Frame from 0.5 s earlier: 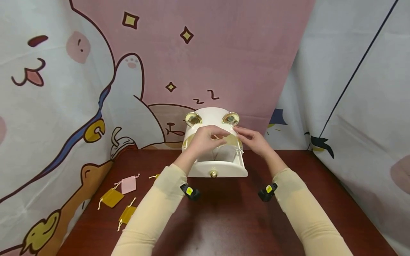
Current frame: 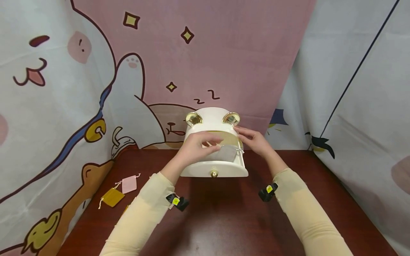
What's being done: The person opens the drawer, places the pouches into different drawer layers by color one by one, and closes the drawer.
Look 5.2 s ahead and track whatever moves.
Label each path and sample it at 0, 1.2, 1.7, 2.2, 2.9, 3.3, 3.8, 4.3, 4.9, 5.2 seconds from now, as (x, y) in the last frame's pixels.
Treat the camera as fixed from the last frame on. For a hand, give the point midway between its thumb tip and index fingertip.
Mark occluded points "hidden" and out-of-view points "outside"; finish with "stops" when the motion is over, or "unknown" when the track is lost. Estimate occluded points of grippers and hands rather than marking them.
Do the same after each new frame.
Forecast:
left hand: (225, 144) (209, 166) (216, 179) (218, 183) (220, 183) (221, 184) (219, 183) (220, 181) (219, 178) (220, 174)

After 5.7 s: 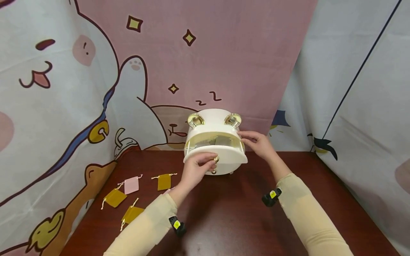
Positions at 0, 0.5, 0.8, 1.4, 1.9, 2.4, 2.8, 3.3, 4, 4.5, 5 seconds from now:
white arched top drawer: (215, 151) (215, 144) stops
white rectangular middle drawer: (218, 166) (218, 166) (218, 166) (218, 166) (218, 166) (218, 166) (213, 158) (214, 158) (215, 161) (215, 166) (216, 168)
left hand: (221, 160) (220, 148) (220, 145) (219, 144) (217, 152) (216, 158) (221, 161) (221, 160) (222, 170) (223, 179) (224, 185)

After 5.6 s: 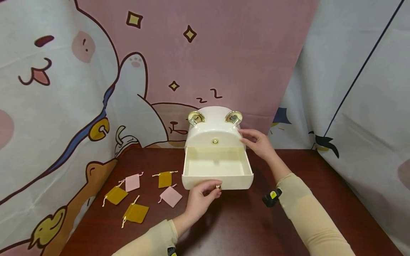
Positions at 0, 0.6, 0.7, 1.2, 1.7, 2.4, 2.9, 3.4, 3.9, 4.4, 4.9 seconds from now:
mustard yellow drawstring pouch: (165, 179) (165, 179) (165, 179) (165, 179) (165, 179) (165, 179) (165, 179) (165, 179) (166, 179) (164, 173) (165, 161)
left hand: (225, 188) (224, 191) (224, 191) (206, 193) (173, 186) (168, 169) (168, 168) (167, 173) (167, 174) (165, 166) (166, 153)

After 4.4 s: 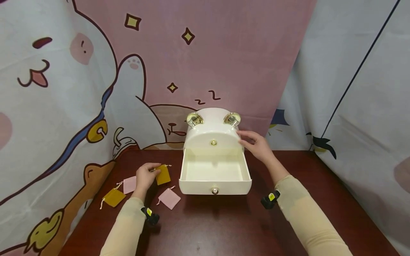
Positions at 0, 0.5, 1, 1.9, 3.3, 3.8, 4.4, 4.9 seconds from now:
mustard yellow drawstring pouch: (163, 175) (163, 163) (172, 153) (214, 156) (222, 170) stops
left hand: (164, 168) (164, 155) (173, 145) (216, 145) (206, 152) (184, 156) (162, 172) (140, 191)

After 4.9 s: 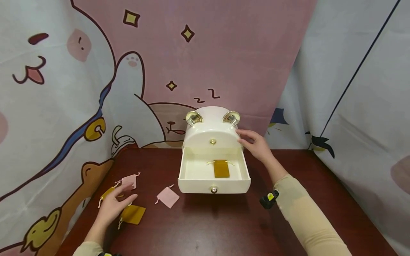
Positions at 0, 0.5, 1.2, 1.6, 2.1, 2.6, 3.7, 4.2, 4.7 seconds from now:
mustard yellow drawstring pouch: (133, 214) (133, 214) (134, 216) (133, 218) (136, 215) (144, 201) (174, 166) (195, 160) (205, 172)
left hand: (138, 190) (132, 202) (134, 209) (134, 209) (136, 205) (144, 191) (175, 154) (199, 148) (210, 153)

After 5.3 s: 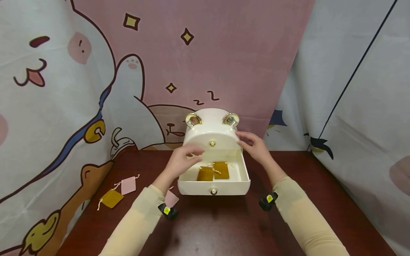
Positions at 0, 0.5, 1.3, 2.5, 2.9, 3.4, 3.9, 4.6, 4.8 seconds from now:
left hand: (207, 155) (189, 157) (159, 168) (112, 182) (116, 187) (114, 193) (113, 196) stops

